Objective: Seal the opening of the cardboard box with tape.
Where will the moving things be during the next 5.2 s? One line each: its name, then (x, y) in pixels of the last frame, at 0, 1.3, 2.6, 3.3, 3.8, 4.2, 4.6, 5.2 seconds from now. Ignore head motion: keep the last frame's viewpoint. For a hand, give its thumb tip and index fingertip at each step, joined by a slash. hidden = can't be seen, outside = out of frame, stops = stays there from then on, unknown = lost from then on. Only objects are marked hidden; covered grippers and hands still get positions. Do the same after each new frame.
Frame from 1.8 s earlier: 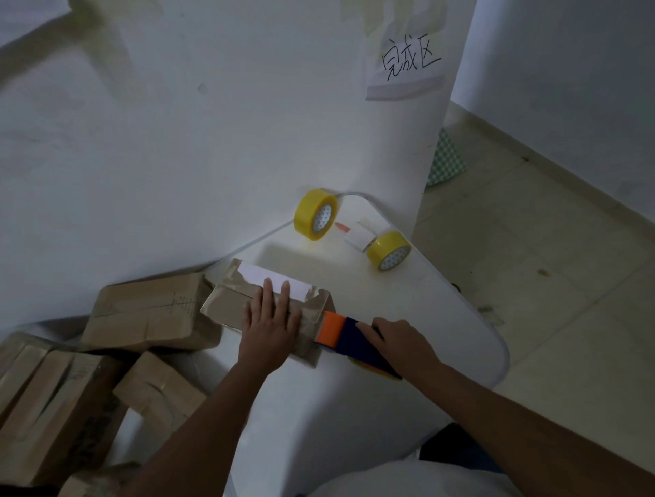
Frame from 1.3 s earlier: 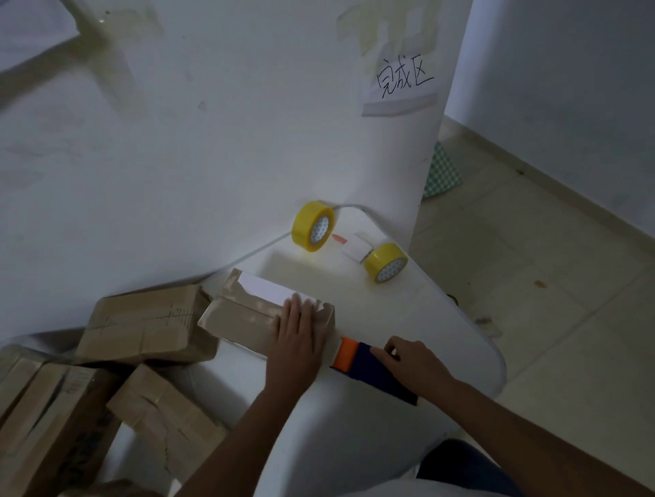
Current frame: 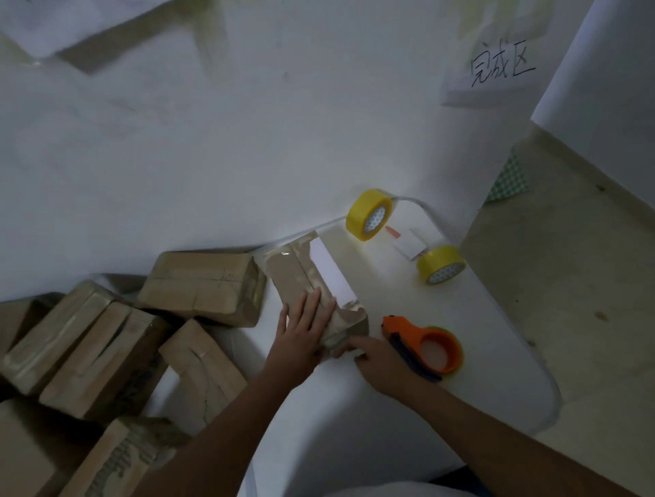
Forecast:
orange and blue tape dispenser: (423, 347) (415, 322) (400, 328) (418, 311) (404, 302) (391, 313) (373, 336) (373, 336)
left hand: (326, 355)/(328, 300) (317, 353)/(330, 312) (344, 321)/(355, 322) (272, 323)/(277, 325) (270, 327)/(273, 328) (285, 316)/(267, 323) (272, 314)/(255, 316) (241, 319)/(236, 302)
right hand: (365, 358)/(341, 357) (434, 312)/(436, 327) (389, 305)/(417, 318) (400, 295)/(435, 300) (387, 288)/(421, 290) (373, 296)/(408, 302) (361, 318)/(393, 327) (360, 319)/(391, 325)

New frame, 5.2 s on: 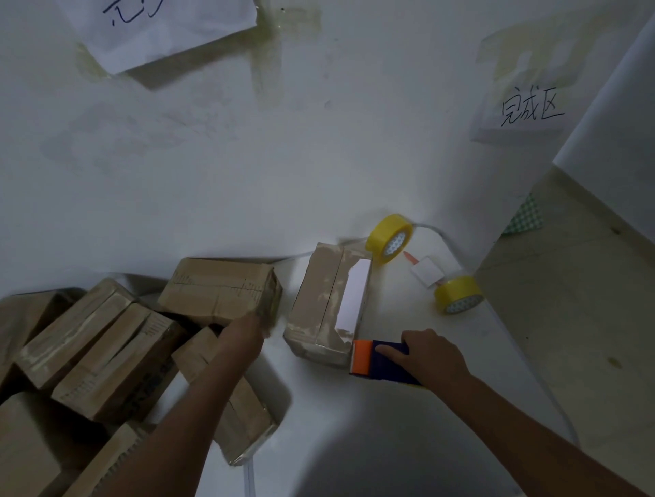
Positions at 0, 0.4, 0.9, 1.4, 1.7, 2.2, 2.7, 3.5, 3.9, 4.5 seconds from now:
cardboard box with white label: (329, 302) (332, 300) (326, 301) (318, 308) stops
orange and blue tape dispenser: (391, 363) (397, 365) (421, 371) (411, 360) (402, 358) (432, 348) stops
left hand: (258, 332)/(253, 315) (345, 334)/(346, 303) (346, 335)/(343, 302) (366, 339)/(365, 337) (368, 338)/(365, 335) (367, 338)/(366, 334) (365, 332)/(358, 318) (361, 372)/(351, 319) (353, 369)/(352, 320) (353, 367)/(352, 320)
right hand: (378, 344)/(409, 353) (390, 345)/(417, 359) (413, 352)/(443, 364) (409, 347)/(428, 348) (399, 344)/(417, 342) (429, 348)/(435, 333) (380, 349)/(379, 342) (389, 336)/(385, 344) (373, 332)/(371, 341) (389, 360)/(375, 351)

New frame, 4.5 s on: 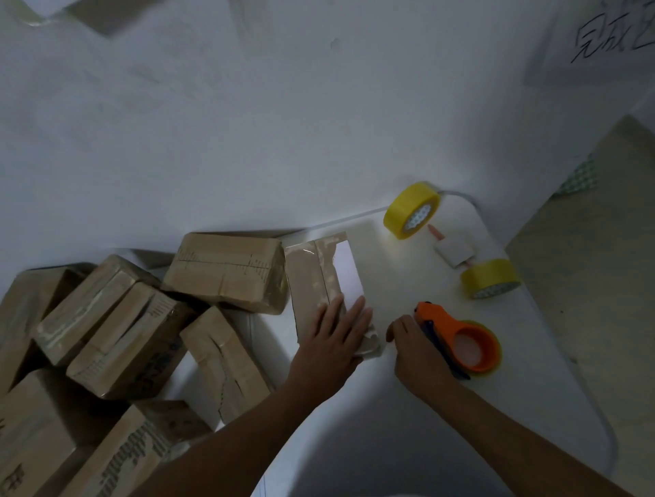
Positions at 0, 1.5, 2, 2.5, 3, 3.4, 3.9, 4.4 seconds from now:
cardboard box with white label: (327, 294) (329, 314) (335, 319) (336, 315) (337, 317) (336, 317) (339, 316) (348, 324)
left hand: (363, 358)/(364, 309) (276, 365)/(301, 363) (293, 364)/(297, 363) (306, 358)/(312, 360) (282, 367)/(292, 353) (307, 377)/(308, 342) (320, 372)/(310, 324) (362, 379)/(339, 308)
right hand: (404, 352)/(389, 341) (320, 364)/(316, 320) (323, 373)/(323, 328) (322, 372)/(324, 328) (321, 372)/(322, 327) (320, 374)/(321, 326) (328, 359)/(324, 320) (391, 352)/(390, 324)

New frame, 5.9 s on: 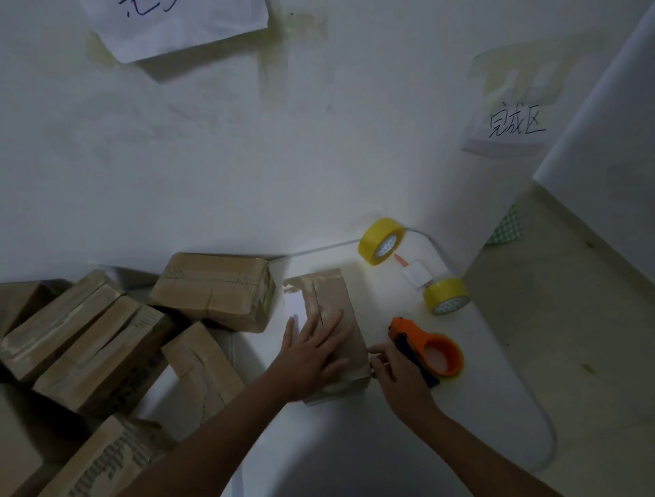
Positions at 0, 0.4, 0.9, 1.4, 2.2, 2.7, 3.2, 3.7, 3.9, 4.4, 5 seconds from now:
cardboard box with white label: (325, 330) (327, 322) (333, 304) (337, 305) (337, 305) (337, 305) (337, 305) (337, 305) (334, 304) (330, 303) (327, 306)
orange and blue tape dispenser: (427, 350) (425, 346) (424, 342) (413, 346) (409, 356) (411, 350) (424, 343) (420, 335) (414, 339) (393, 361) (391, 361)
left hand: (347, 361)/(350, 322) (333, 381)/(343, 342) (335, 354)/(347, 321) (352, 323)/(365, 334) (353, 323)/(367, 337) (318, 331)/(327, 335) (274, 340)/(284, 343) (299, 340)/(290, 348) (302, 339)/(285, 346) (290, 329)/(284, 337) (268, 328)/(262, 330)
right hand: (373, 356)/(366, 353) (413, 366)/(429, 354) (438, 340)/(438, 343) (423, 323)/(433, 343) (415, 330)/(427, 348) (407, 330)/(433, 344) (415, 324)/(443, 335) (409, 314)/(439, 324) (400, 318)/(429, 328) (384, 340)/(412, 356) (383, 341)/(411, 356)

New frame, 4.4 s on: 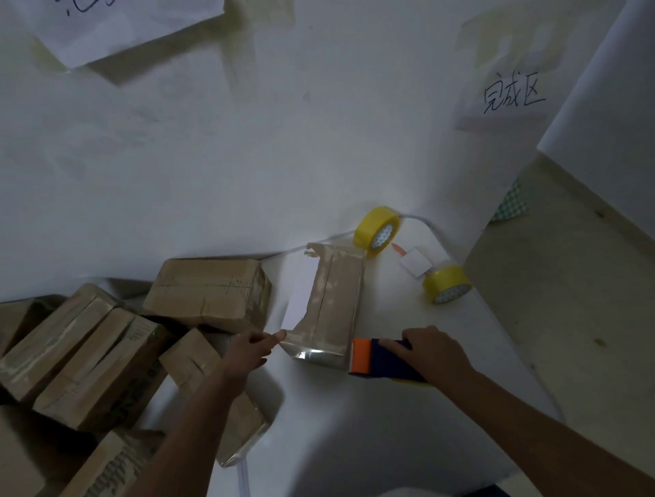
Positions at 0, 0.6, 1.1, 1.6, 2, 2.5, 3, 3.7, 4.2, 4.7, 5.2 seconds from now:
cardboard box with white label: (323, 302) (323, 304) (328, 301) (332, 300) (310, 306) (310, 308) (308, 308) (308, 307) (315, 316) stops
orange and blue tape dispenser: (391, 360) (389, 360) (386, 360) (399, 368) (419, 363) (398, 356) (433, 334) stops
left hand: (284, 333)/(279, 340) (263, 332)/(258, 334) (314, 308)/(318, 281) (343, 330)/(344, 300) (342, 332)/(334, 298) (354, 334)/(356, 331) (353, 335)/(355, 336) (349, 326)/(348, 325) (349, 357)/(345, 321) (351, 371)/(343, 329) (361, 375)/(348, 328)
right hand: (381, 338)/(411, 352) (379, 339)/(410, 352) (376, 338)/(406, 353) (397, 347)/(425, 363) (413, 342)/(441, 354) (394, 338)/(413, 336) (433, 337)/(443, 340) (370, 341)/(366, 346) (385, 340)/(385, 348) stops

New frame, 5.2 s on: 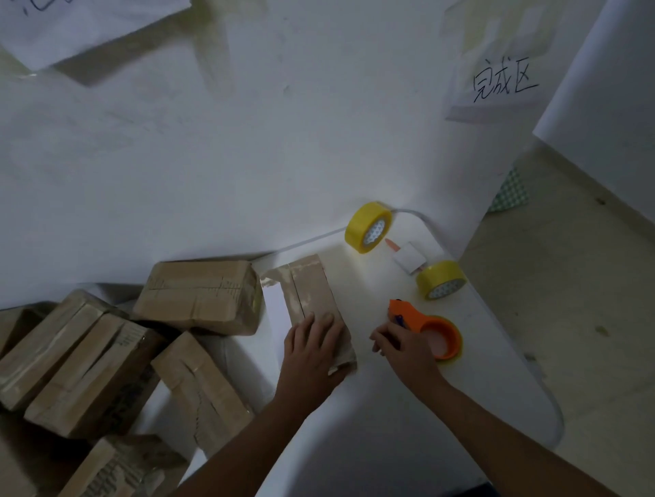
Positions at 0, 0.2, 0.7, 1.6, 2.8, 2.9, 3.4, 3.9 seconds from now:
cardboard box with white label: (306, 316) (306, 315) (305, 313) (303, 314) (306, 323) (306, 324) (320, 333) (320, 333)
left hand: (352, 375)/(339, 328) (339, 373)/(336, 326) (339, 373)/(337, 329) (338, 374)/(337, 331) (245, 360)/(249, 350) (252, 383)/(257, 377) (272, 393)/(277, 392) (279, 385)/(282, 390)
right hand: (375, 336)/(374, 343) (372, 334)/(369, 340) (354, 333)/(356, 336) (356, 369)/(348, 332) (314, 379)/(304, 341) (298, 385)/(293, 339) (312, 396)/(312, 355) (311, 394)/(310, 355)

